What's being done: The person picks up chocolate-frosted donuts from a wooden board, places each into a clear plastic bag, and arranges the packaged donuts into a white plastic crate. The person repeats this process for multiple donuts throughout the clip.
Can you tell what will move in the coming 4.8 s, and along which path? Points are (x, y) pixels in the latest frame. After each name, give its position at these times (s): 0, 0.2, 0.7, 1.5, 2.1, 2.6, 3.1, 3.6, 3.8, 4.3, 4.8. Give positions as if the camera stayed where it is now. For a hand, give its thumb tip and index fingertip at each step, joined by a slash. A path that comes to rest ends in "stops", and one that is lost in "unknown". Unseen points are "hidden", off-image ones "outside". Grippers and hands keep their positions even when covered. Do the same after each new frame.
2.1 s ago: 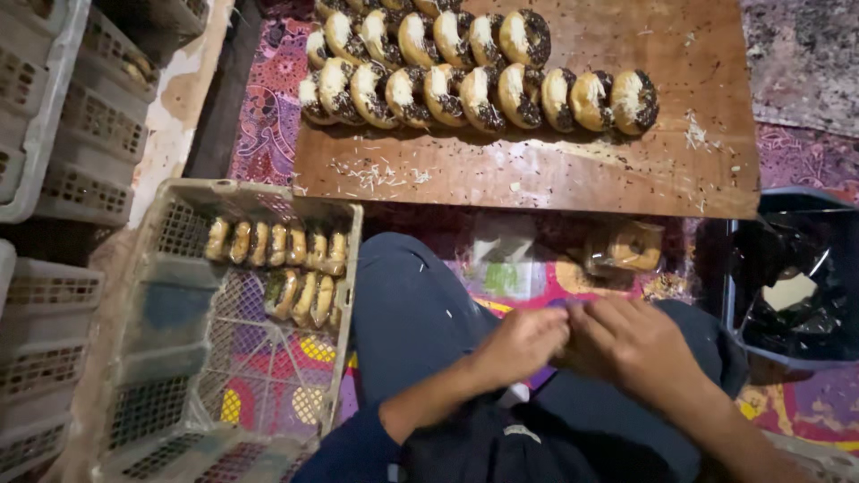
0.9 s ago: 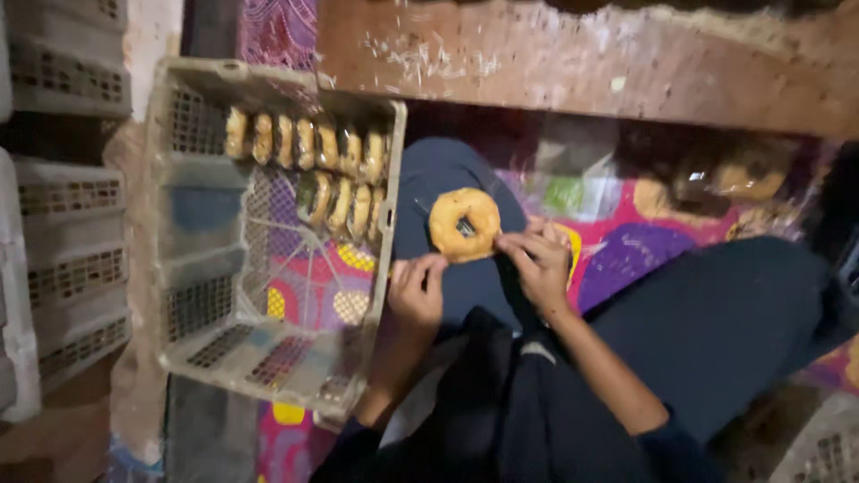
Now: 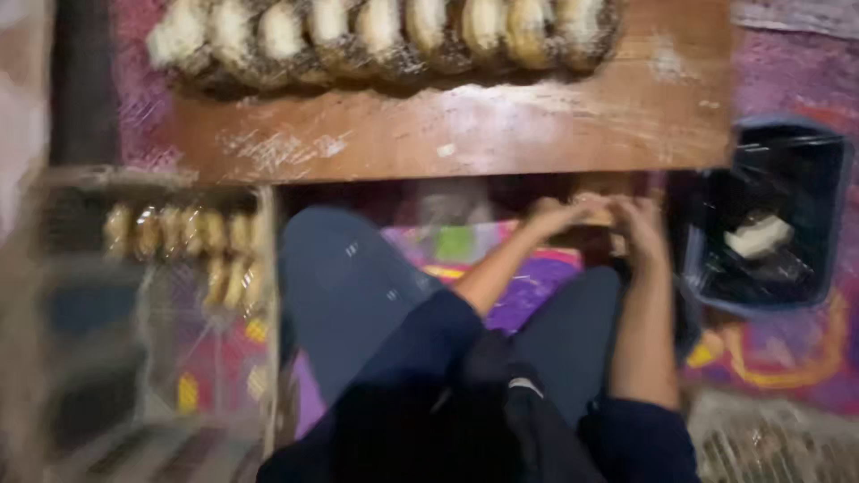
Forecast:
bagged donut: (591, 211) (619, 191) (198, 321) (205, 287) (209, 261) stops
stack of bagged donuts: (600, 225) (575, 191) (149, 320) (178, 261) stops
chocolate and cheese donut: (585, 30) (585, 30) (585, 30) (585, 30) (585, 30) (585, 30) (638, 81) (623, 146) (555, 208) (530, 201) (544, 307)
clear plastic bag: hidden hidden hidden hidden (463, 227) (380, 205) (376, 216) (467, 151) (486, 178) (518, 191) (545, 277)
left hand: (599, 200)/(569, 222) (599, 228)/(543, 182) (209, 346)/(108, 320) (233, 247)/(200, 227) (459, 214)/(462, 170) (361, 184)/(390, 181) (347, 194)/(369, 188) (439, 141)/(472, 129) (471, 160)/(503, 151) (529, 190)/(551, 191) (520, 259)/(540, 249)
right hand: (616, 194)/(611, 192) (605, 218)/(617, 182) (460, 332)/(452, 297) (527, 308)/(529, 284) (460, 216)/(468, 207) (577, 131)/(589, 109) (619, 106)/(729, 31) (599, 172)/(758, 125) (543, 251)/(678, 176) (533, 258)/(661, 190) (594, 289)/(596, 259)

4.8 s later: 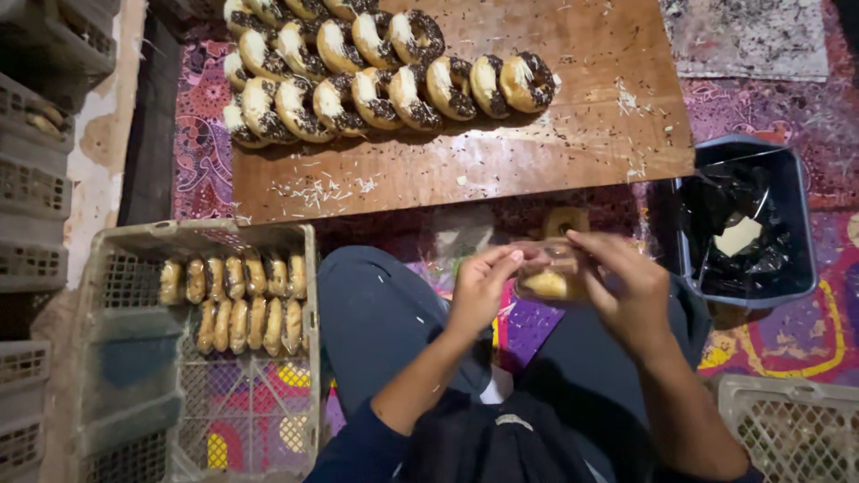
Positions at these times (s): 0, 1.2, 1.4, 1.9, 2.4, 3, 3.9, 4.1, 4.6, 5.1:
chocolate and cheese donut: (548, 278) (501, 337) (493, 347) (387, 294) (387, 314) (398, 310) (440, 260) (455, 263) (455, 279) (484, 332)
clear plastic bag: (545, 268) (498, 341) (489, 355) (388, 297) (389, 317) (403, 311) (443, 261) (459, 265) (457, 281) (484, 337)
left hand: (522, 255)/(536, 247) (500, 353)/(509, 353) (436, 287)/(480, 275) (367, 326)/(367, 326) (398, 338)/(339, 300) (388, 341)/(369, 300) (423, 277)/(404, 252) (457, 266)/(453, 233) (448, 280)/(444, 258) (464, 326)/(474, 296)
right hand: (584, 262)/(579, 237) (520, 369)/(499, 322) (492, 351)/(484, 329) (420, 293)/(422, 291) (418, 304)/(420, 308) (464, 299)/(457, 290) (437, 304)/(438, 302) (430, 297)/(430, 287) (492, 307)/(483, 306) (526, 333)/(518, 250)

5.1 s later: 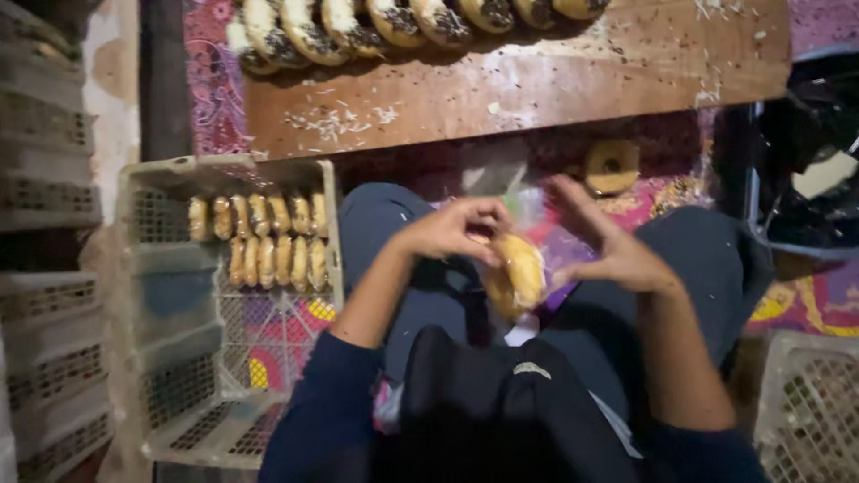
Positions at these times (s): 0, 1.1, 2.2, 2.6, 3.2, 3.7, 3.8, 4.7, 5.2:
chocolate and cheese donut: (514, 274) (392, 249) (620, 156) stops
chocolate and cheese donut: (580, 4) (580, 4) (580, 4) (580, 4) (624, 67) (574, 193) (550, 181) (559, 282) (505, 278)
clear plastic bag: (514, 276) (398, 251) hidden hidden hidden hidden hidden hidden hidden
clear plastic bag: hidden hidden (505, 206) (443, 197) (415, 190) (474, 152) (498, 166) (555, 264) (502, 275)
left hand: (494, 264)/(506, 232) (377, 277)/(384, 280) (484, 203)/(473, 173) (416, 172)/(440, 168) (380, 172)/(413, 155) (433, 145)/(478, 123) (461, 163)/(500, 137) (527, 232)/(548, 229) (532, 352)/(553, 347)
right hand: (561, 276)/(560, 183) (433, 242)/(439, 248) (493, 204)/(500, 199) (524, 173)/(527, 140) (640, 107)/(723, 60) (563, 225)/(697, 140) (548, 238)/(674, 156) (602, 247)/(589, 225) (601, 310)/(573, 256)

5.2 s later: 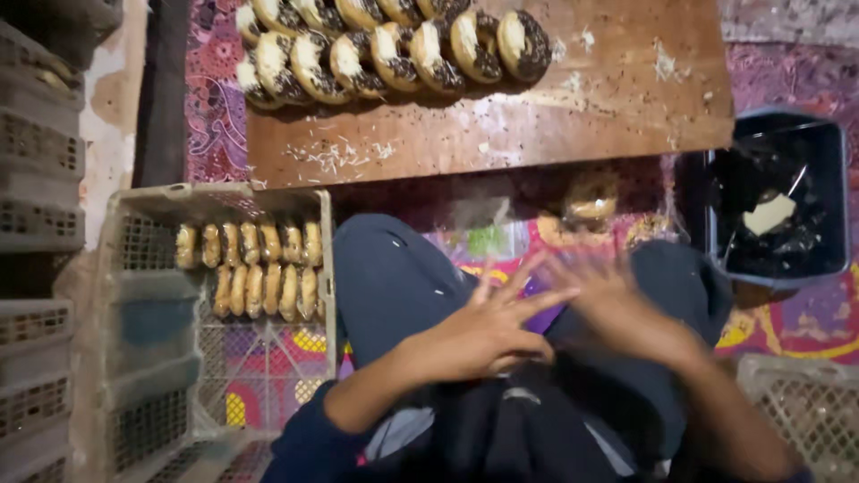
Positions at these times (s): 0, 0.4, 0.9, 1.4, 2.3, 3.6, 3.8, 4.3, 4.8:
bagged donut: hidden hidden hidden (593, 206) (256, 353) (193, 311) (220, 276) (211, 289) (211, 289)
chocolate and cheese donut: (589, 201) (589, 201) (589, 201) (592, 195) (265, 361) (321, 348) stops
chocolate and cheese donut: (488, 288) (451, 286) (396, 255) (592, 189) (281, 368) (336, 349) stops
clear plastic bag: (488, 283) (453, 292) (398, 259) hidden hidden hidden hidden hidden hidden
left hand: (519, 353)/(538, 347) (411, 253)/(427, 246) (382, 281)/(375, 275) (553, 186)/(550, 189) (294, 374)/(206, 350) (201, 314)/(180, 311) (219, 273)/(188, 270) (480, 227)/(468, 194) (485, 182)/(485, 183)
right hand: (580, 319)/(552, 267) (475, 228)/(454, 235) (433, 249)/(442, 249) (608, 174)/(621, 163) (494, 280)/(484, 238) (555, 265)/(541, 254) (576, 274)/(565, 261) (492, 218)/(504, 210) (490, 212)/(491, 195)

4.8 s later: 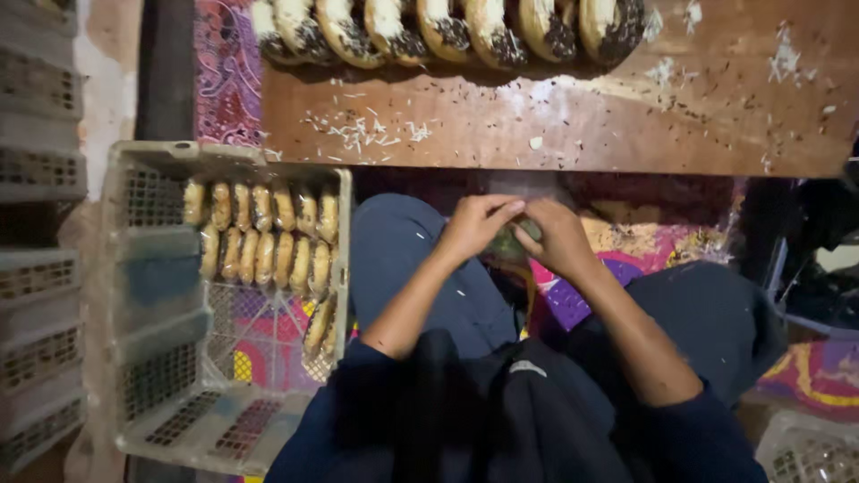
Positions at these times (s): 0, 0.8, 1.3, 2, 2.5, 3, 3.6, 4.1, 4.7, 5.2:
chocolate and cheese donut: (611, 28) (619, 33) (656, 130) (536, 260) (578, 366) (486, 361) (392, 355) (397, 291) (639, 231) (639, 231)
clear plastic bag: (510, 235) (415, 230) (451, 211) (518, 226) (574, 322) (492, 333) (409, 344) (405, 290) hidden hidden
left hand: (520, 205)/(519, 200) (380, 187)/(405, 179) (412, 188)/(445, 174) (535, 229)/(539, 218) (560, 294)/(570, 280) (529, 452)/(546, 448) (340, 313)/(362, 292) (381, 312)/(374, 303) (501, 231)/(504, 193) (502, 243)/(502, 188)
right hand: (518, 234)/(522, 215) (587, 48)/outside (609, 157)/(751, 131) (533, 311)/(666, 234) (646, 320)/(651, 293) (598, 384)/(580, 347) (451, 273)/(429, 271) (440, 287)/(448, 286) (527, 233)/(538, 224) (536, 227)/(547, 222)

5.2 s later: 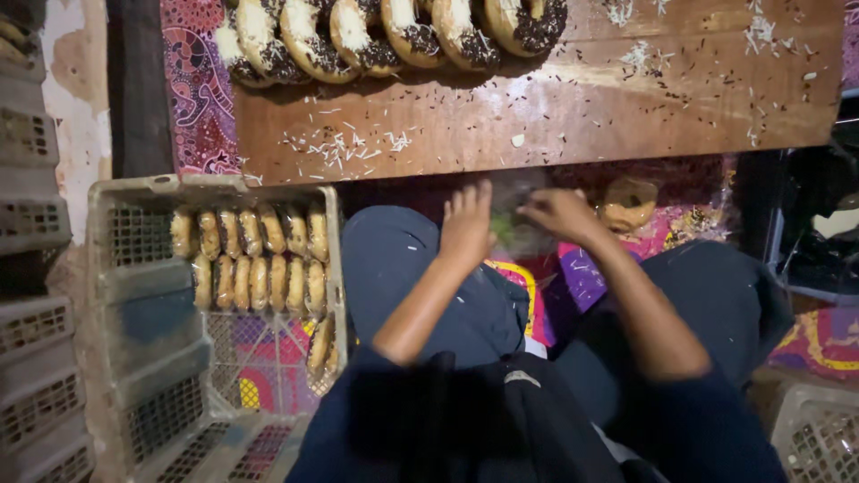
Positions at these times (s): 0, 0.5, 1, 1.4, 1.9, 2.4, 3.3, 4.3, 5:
chocolate and cheese donut: (526, 19) (517, 2) (588, 88) (572, 236) (567, 291) (538, 260) (585, 342) (423, 280) (457, 273)
clear plastic bag: (510, 221) (387, 230) (406, 233) (452, 205) (470, 240) (504, 238) (574, 318) (425, 278) (459, 276)
left hand: (491, 236)/(484, 181) (357, 194)/(379, 179) (385, 206)/(407, 193) (421, 182)/(448, 159) (487, 231)/(474, 206) (515, 233)/(529, 219) (560, 315)/(573, 302) (385, 298)/(384, 293) (428, 303)/(423, 279)
right hand: (523, 215)/(534, 208) (497, 49)/outside (583, 143)/(690, 62) (565, 267)/(710, 165) (561, 326)/(714, 241) (522, 290)/(676, 225) (613, 350)/(597, 316) (466, 263)/(460, 257) (488, 264)/(494, 235)

